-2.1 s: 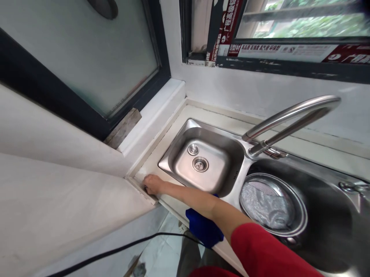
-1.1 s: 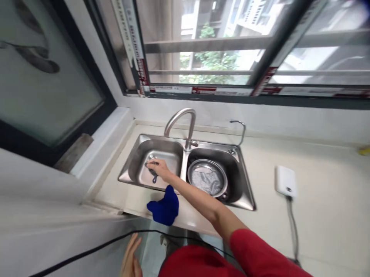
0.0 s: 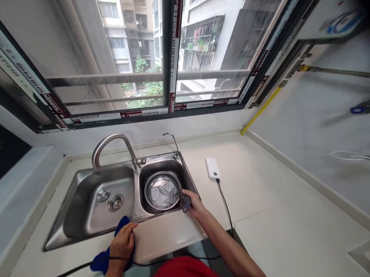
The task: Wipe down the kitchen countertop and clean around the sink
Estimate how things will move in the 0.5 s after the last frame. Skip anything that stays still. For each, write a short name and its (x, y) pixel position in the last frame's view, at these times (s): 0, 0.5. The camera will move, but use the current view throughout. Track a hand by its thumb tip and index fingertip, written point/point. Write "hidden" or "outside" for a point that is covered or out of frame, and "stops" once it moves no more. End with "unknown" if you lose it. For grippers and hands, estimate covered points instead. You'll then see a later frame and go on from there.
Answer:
dark steel wool scrubber: (185, 201) (184, 175)
left hand: (129, 232)/(135, 225) (139, 208)/(131, 201)
right hand: (182, 189)/(182, 191) (186, 168)/(182, 167)

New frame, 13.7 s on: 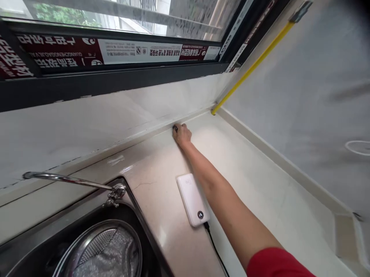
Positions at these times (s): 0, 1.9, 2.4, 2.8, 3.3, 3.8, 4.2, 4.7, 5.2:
dark steel wool scrubber: (176, 128) (159, 138) (79, 231) (106, 167) (97, 171) (37, 202) (28, 202) (55, 194) outside
right hand: (174, 129)/(174, 126) (158, 141)/(157, 137) (70, 240)/(68, 224) (94, 170)/(104, 160) (95, 168)/(107, 165) (19, 215)/(33, 200) (31, 209)/(33, 200) (49, 199)/(58, 190) outside

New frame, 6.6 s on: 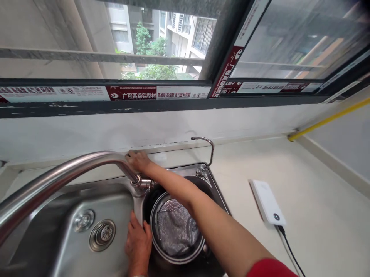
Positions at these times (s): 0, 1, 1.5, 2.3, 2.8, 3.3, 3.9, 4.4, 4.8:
dark steel wool scrubber: (128, 156) (153, 157) (143, 155) (186, 144) (163, 146) (180, 144) (147, 149) (159, 145) (190, 142)
right hand: (128, 160)/(127, 159) (152, 159)/(155, 155) (145, 158)/(143, 156) (186, 143)/(189, 140) (160, 146)/(163, 145) (181, 146)/(180, 142) (146, 150)/(148, 147) (160, 148)/(158, 146) (189, 144)/(191, 143)

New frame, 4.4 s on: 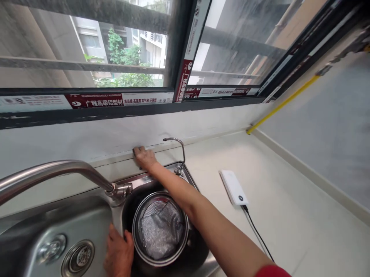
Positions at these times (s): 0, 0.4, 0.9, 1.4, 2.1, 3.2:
dark steel wool scrubber: (136, 152) (167, 145) (133, 155) (163, 146) (163, 155) (149, 160)
right hand: (137, 154)/(136, 152) (166, 147)/(168, 145) (132, 154)/(135, 152) (163, 148)/(166, 143) (164, 155)/(167, 153) (152, 162)/(153, 157)

